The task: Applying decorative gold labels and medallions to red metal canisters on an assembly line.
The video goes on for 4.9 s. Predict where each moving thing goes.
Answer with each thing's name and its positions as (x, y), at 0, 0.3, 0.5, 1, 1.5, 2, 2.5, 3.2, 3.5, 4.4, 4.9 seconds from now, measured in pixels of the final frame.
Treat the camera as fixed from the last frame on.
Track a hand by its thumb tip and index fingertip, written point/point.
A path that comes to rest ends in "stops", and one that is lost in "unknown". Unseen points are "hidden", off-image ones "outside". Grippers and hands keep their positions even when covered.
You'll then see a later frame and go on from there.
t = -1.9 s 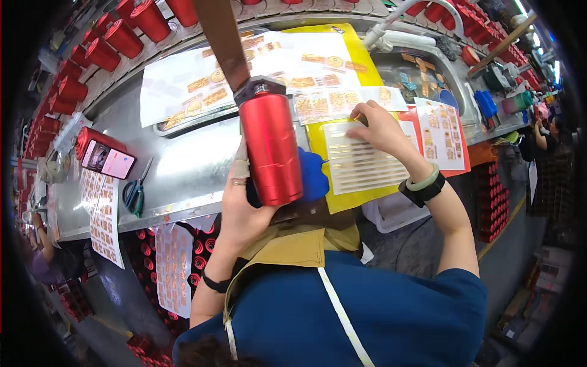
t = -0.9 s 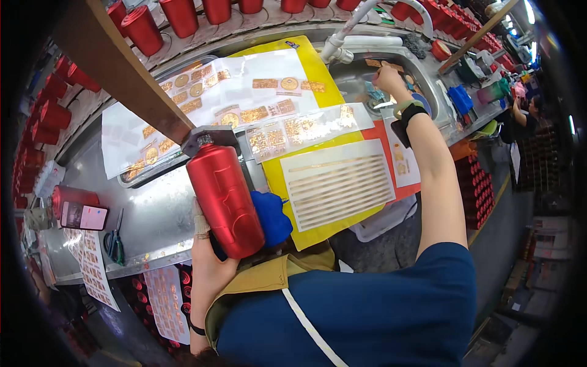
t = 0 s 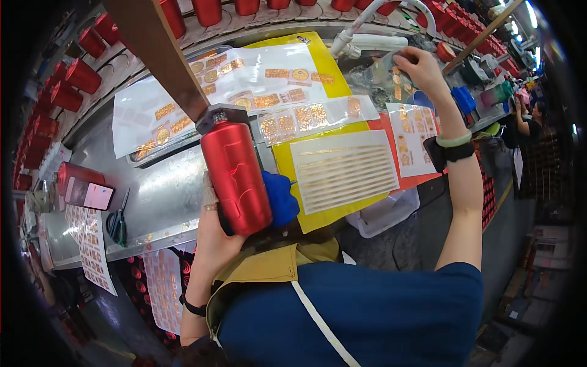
gold medallion label strip: (385, 72) (365, 77) (349, 113) (251, 220) (253, 198) (251, 207) (252, 199) stops
dark green squeegee card: hidden (418, 74) (404, 120) (352, 149) (300, 178) (308, 185) (298, 182) stops
left hand: (256, 224)/(221, 173) (261, 217)/(206, 169) (260, 215)/(204, 164) (269, 231)/(223, 159) (221, 199)/(213, 166) (224, 213)/(201, 179) (220, 202)/(212, 177) stops
right hand: (393, 58)/(396, 59) (389, 65)/(388, 57) (372, 100)/(366, 88) (254, 207)/(242, 191) (275, 199)/(271, 187) (281, 196)/(289, 192) (269, 191)/(273, 192) (269, 188)/(272, 192) (269, 187)/(271, 191) (269, 187)/(271, 190) (269, 187)/(272, 187)

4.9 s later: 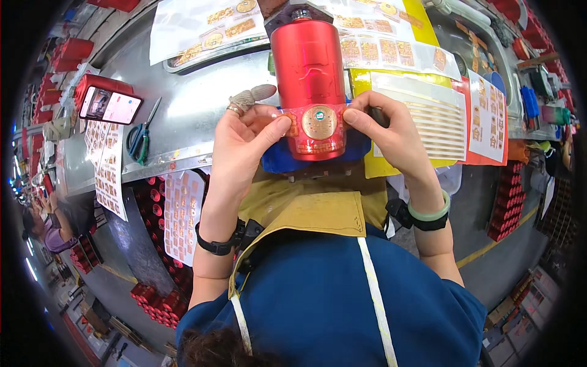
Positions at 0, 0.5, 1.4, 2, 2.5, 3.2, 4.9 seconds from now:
dark green squeegee card: (379, 117) hidden hidden (381, 123) (370, 92) (364, 54) (382, 123)
left hand: (284, 122)/(271, 91) (278, 124)/(261, 93) (317, 153)/(277, 81) (327, 153)/(281, 77) (320, 144)/(274, 79) (335, 150)/(270, 69) (299, 125)/(284, 89)
right hand: (344, 114)/(345, 115) (326, 175)/(350, 77) (320, 156)/(347, 73) (350, 110)/(350, 86) (383, 95)/(366, 71) (385, 57)/(356, 36) (345, 116)/(349, 123)

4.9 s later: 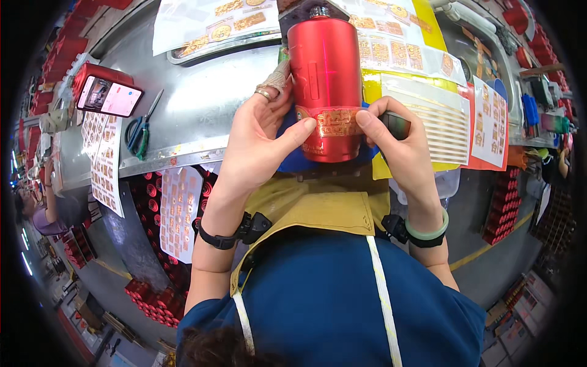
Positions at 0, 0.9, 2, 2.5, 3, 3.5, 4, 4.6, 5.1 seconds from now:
dark green squeegee card: (394, 125) (400, 132) (395, 126) (395, 127) (393, 126) (392, 116) (372, 125) (396, 99) (391, 99)
left hand: (312, 122)/(298, 85) (313, 125)/(296, 90) (320, 124)/(297, 71) (322, 124)/(297, 72) (323, 120)/(298, 76) (325, 121)/(294, 69) (324, 121)/(294, 67) (333, 163)/(314, 96) (334, 144)/(357, 114)
right hand: (359, 116)/(361, 123) (357, 121)/(363, 130) (358, 113)/(363, 124) (358, 113)/(364, 124) (354, 115)/(361, 123) (394, 104)/(391, 86) (379, 113)/(381, 98) (400, 94)/(395, 80) (397, 94)/(390, 80)

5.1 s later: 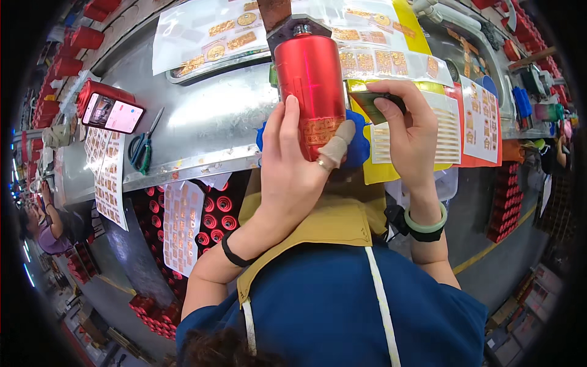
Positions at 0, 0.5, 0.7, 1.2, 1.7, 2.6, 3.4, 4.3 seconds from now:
dark green squeegee card: (375, 105) (380, 129) (369, 132) (367, 137) (366, 136) (326, 112) (364, 143) (365, 145)
left hand: (325, 152)/(344, 122) (319, 156)/(305, 99) (319, 156)/(296, 94) (319, 162)/(284, 95) (321, 133)/(284, 69) (320, 138)/(286, 72) (322, 131)/(289, 66) unknown
right hand: (381, 99)/(373, 87) (345, 125)/(352, 98) (330, 135)/(345, 101) (328, 147)/(344, 99) (329, 138)/(345, 100) (348, 109)/(327, 94) (325, 149)/(350, 102) (326, 152)/(349, 102)

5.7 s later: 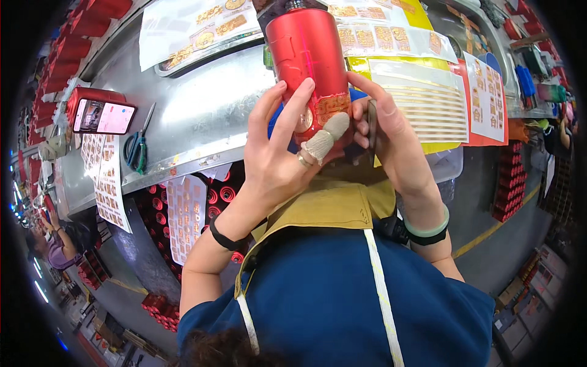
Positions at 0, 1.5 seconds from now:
dark green squeegee card: (372, 127) (322, 124)
left hand: (323, 142)/(337, 120) (309, 143)/(288, 92)
right hand: (377, 93)/(347, 81) (353, 121)/(331, 120)

